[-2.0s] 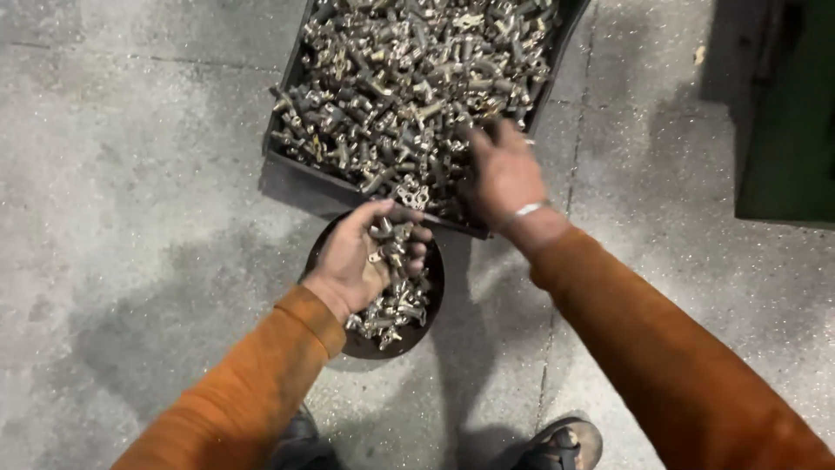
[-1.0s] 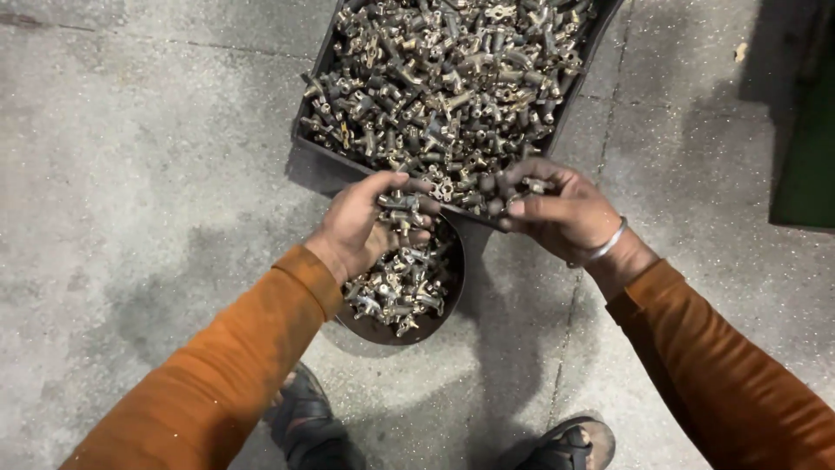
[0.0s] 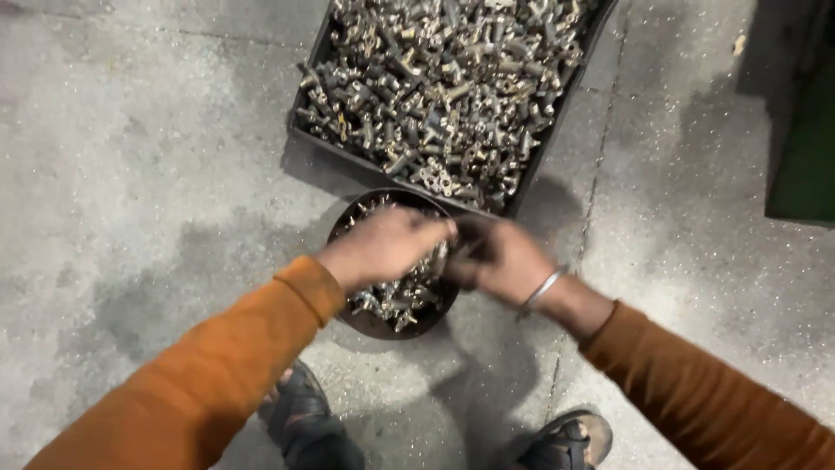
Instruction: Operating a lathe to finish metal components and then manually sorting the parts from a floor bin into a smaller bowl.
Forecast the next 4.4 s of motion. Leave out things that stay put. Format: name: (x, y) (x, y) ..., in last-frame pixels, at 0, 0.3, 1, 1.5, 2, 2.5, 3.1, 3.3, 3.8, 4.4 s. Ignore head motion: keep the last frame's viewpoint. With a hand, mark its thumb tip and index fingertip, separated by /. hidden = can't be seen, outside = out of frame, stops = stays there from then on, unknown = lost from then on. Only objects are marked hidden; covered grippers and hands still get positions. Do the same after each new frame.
round dark metal bowl: (393, 264) (393, 264) (392, 263) (395, 266) (398, 271) (386, 270) (389, 247) stops
left hand: (441, 215)/(433, 230) (394, 225)/(376, 208) (357, 196)/(333, 205) (346, 210)/(338, 218) (342, 213)/(334, 217) (338, 214)/(328, 220) (336, 211)/(322, 218) (334, 212)/(322, 219) (335, 215)/(324, 221) (383, 179)/(357, 161)
right hand: (450, 257)/(453, 223) (474, 255)/(478, 236) (461, 248)/(485, 245) (460, 265)/(468, 271) (452, 271)/(459, 278) (449, 261)/(456, 272) (427, 137)/(456, 25) (417, 111)/outside (459, 143)/(458, 58) (481, 121)/(484, 87)

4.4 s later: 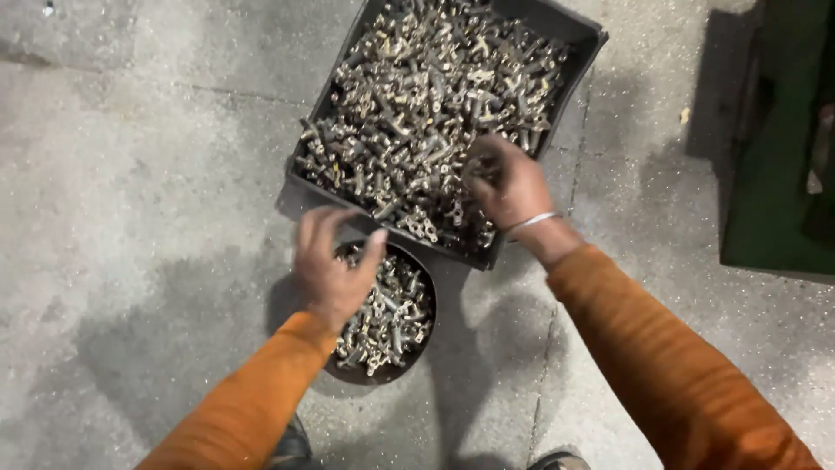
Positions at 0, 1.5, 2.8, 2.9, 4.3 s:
handful of metal fittings: (484, 167) (393, 305) hidden hidden hidden
handful of metal fittings: hidden hidden (428, 269) (427, 272) (459, 252)
left hand: (378, 234)/(354, 217) (406, 276)/(435, 288) (411, 232)/(459, 217) (410, 233)/(460, 218) (441, 213)/(465, 226)
right hand: (467, 183)/(470, 155) (476, 213)/(463, 145) (506, 223)/(510, 195) (496, 235)/(504, 195) (460, 272)/(462, 232)

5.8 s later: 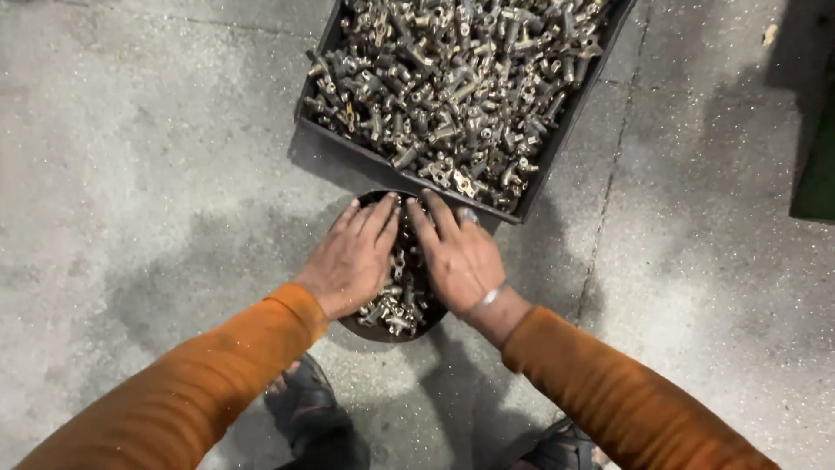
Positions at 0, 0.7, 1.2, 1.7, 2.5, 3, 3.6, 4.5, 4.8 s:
handful of metal fittings: hidden hidden hidden hidden (458, 123) (462, 185) (422, 221) (377, 202) hidden
left hand: (390, 254)/(395, 209) (372, 247)/(374, 218) (367, 232)/(364, 215) (395, 171)/(382, 126) (401, 163)/(386, 141) (432, 166)/(458, 163) (394, 170)/(451, 163) (383, 197)/(412, 172) (369, 255)/(368, 203)
right hand: (432, 246)/(412, 204) (427, 242)/(405, 218) (450, 193)/(478, 100) (395, 174)/(421, 56) (446, 147)/(456, 107) (495, 164)/(503, 147) (509, 125)/(520, 111) (510, 194)/(514, 170) (511, 197)/(514, 175)

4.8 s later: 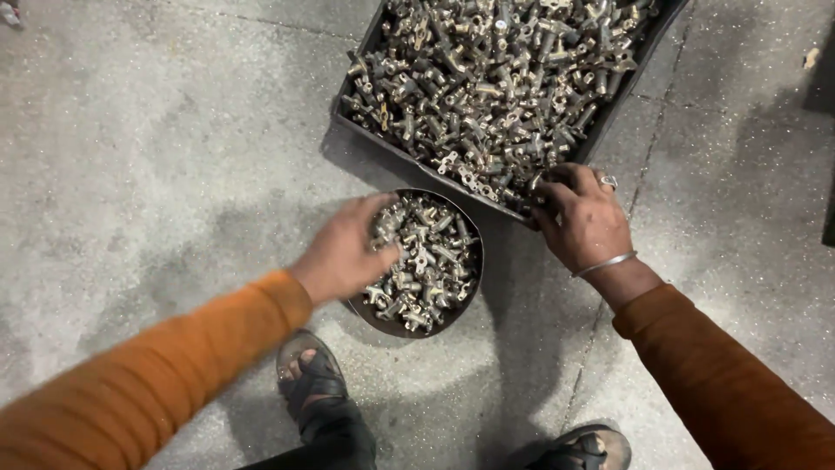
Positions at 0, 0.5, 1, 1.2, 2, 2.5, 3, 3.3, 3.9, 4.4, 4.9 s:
handful of metal fittings: hidden hidden hidden hidden hidden hidden hidden (522, 155) (511, 219) (502, 208) (465, 189)
small metal fitting: hidden hidden hidden hidden hidden hidden hidden hidden (509, 272) (497, 280) (524, 281)
left hand: (390, 256)/(393, 206) (393, 237)/(371, 177) (398, 246)/(359, 179) (389, 250)/(362, 183) (390, 228)/(356, 191) (475, 236)/(475, 205) (472, 210)/(467, 193) (473, 190)/(461, 180) (485, 176)/(518, 186) (474, 173)/(515, 168) (448, 152)/(490, 145)
right hand: (534, 211)/(538, 189) (531, 209)/(538, 180) (442, 176)/(483, 99) (451, 165)/(496, 126) (454, 167)/(502, 129) (473, 177)/(502, 139) (469, 172)/(505, 131) (508, 172)/(522, 140) (495, 262)/(509, 182) (559, 241)/(566, 219) (514, 303)/(504, 283)

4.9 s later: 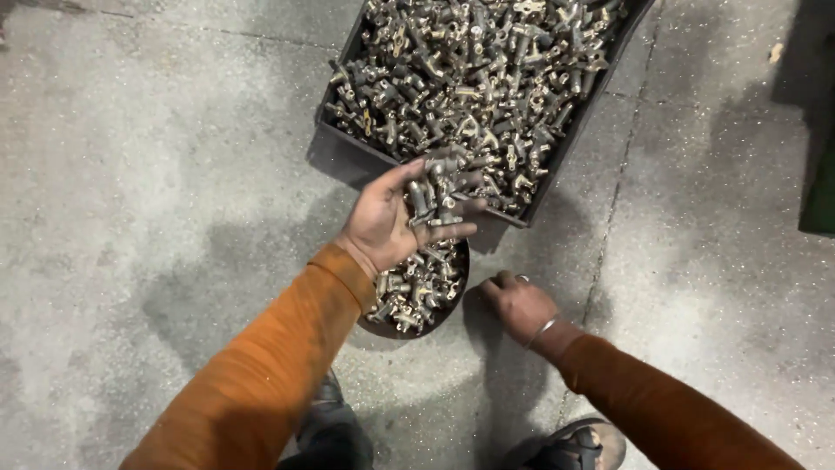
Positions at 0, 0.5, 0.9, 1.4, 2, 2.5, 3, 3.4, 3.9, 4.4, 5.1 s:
small metal fitting: (501, 282) (524, 282) (528, 292) (547, 221) hidden hidden hidden hidden hidden hidden hidden
handful of metal fittings: hidden hidden hidden hidden hidden (512, 166) (480, 218) (475, 241) (429, 236) hidden hidden
left hand: (417, 159)/(459, 151) (419, 179)/(449, 166) (382, 325)/(408, 295) (355, 321)/(371, 277) (355, 293)/(357, 247) (406, 248)/(399, 227) (436, 173)/(485, 170) (468, 209)/(510, 207) (437, 209)/(470, 206) (401, 300)/(398, 251) (369, 315)/(370, 306)
right hand: (498, 305)/(488, 286) (516, 297)/(515, 269) (521, 305)/(518, 279) (538, 231)/(537, 207) (496, 205)/(501, 153) (510, 187)/(508, 155) (487, 231)/(484, 197) (523, 239)/(509, 217) (495, 258)/(480, 240) (467, 294)/(462, 273) (486, 228)/(492, 198)

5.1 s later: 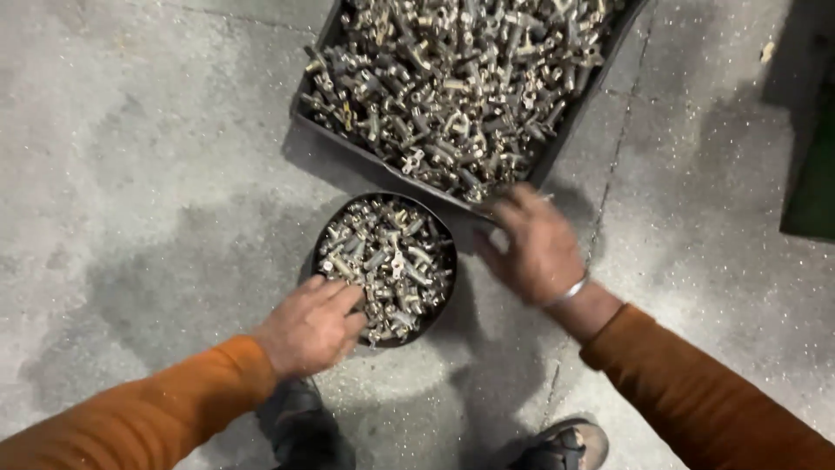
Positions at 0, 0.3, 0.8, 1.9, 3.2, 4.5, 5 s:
handful of metal fittings: hidden hidden hidden (499, 170) (424, 206) hidden hidden
left hand: (350, 330)/(351, 320) (402, 309)/(405, 292) (408, 284)/(411, 261) (433, 172)/(445, 180) (424, 187)/(416, 184) (386, 218)/(381, 189) (408, 240)/(416, 214)
right hand: (471, 239)/(477, 208) (406, 201)/(458, 105) (431, 160)/(450, 147) (476, 176)/(479, 161) (453, 237)/(446, 216) (449, 190)/(475, 160) (471, 187)/(472, 171)

